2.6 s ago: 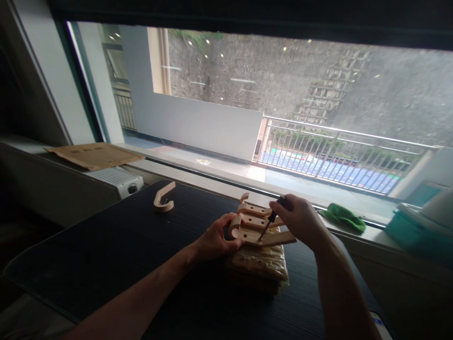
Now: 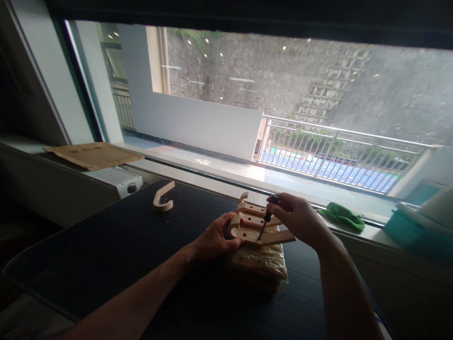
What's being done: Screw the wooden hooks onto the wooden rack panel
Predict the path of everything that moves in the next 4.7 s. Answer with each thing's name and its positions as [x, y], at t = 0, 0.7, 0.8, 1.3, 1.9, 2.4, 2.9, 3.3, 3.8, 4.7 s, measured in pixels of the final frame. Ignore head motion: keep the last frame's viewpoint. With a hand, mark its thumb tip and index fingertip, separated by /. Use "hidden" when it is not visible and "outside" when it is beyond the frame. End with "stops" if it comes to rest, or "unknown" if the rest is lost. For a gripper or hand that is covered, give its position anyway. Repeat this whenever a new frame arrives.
right hand: [268, 206]/[268, 208] [268, 204]/[266, 204] [266, 203]/[268, 208] [270, 201]/[268, 199] [272, 198]/[271, 198] [268, 200]/[268, 201] [265, 208]/[268, 216] [265, 205]/[269, 210] [267, 205]/[274, 214] [267, 207]/[267, 210]

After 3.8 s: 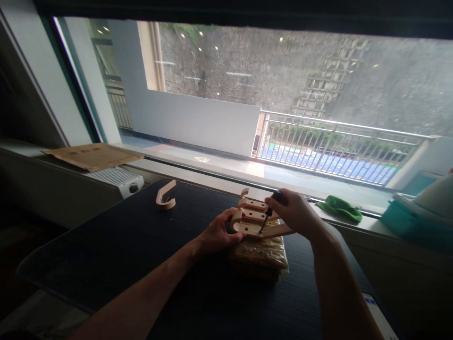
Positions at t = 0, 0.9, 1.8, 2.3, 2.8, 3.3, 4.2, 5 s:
right hand: [267, 200]/[274, 208] [267, 202]/[267, 205] [267, 199]/[272, 204] [269, 198]/[272, 204] [270, 197]/[273, 204] [270, 200]/[270, 203] [270, 202]/[270, 200] [270, 204]/[270, 206]

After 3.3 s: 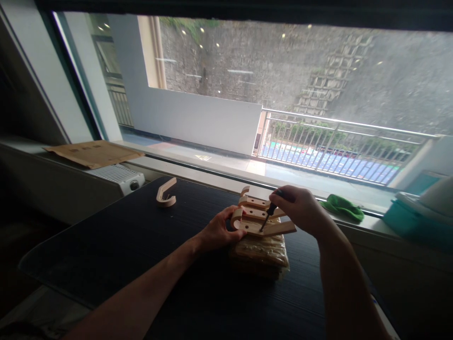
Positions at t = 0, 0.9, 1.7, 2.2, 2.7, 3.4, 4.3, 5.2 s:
right hand: [272, 198]/[271, 201] [271, 200]/[271, 198] [271, 201]/[271, 204] [275, 201]/[273, 198] [270, 201]/[269, 200] [269, 200]/[268, 201] [267, 197]/[273, 204] [261, 204]/[265, 209]

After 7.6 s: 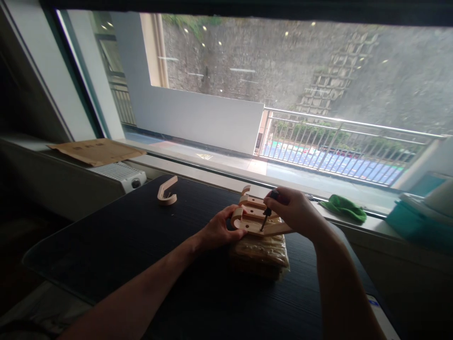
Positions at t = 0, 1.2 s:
right hand: [265, 200]/[268, 205] [270, 196]/[267, 193]

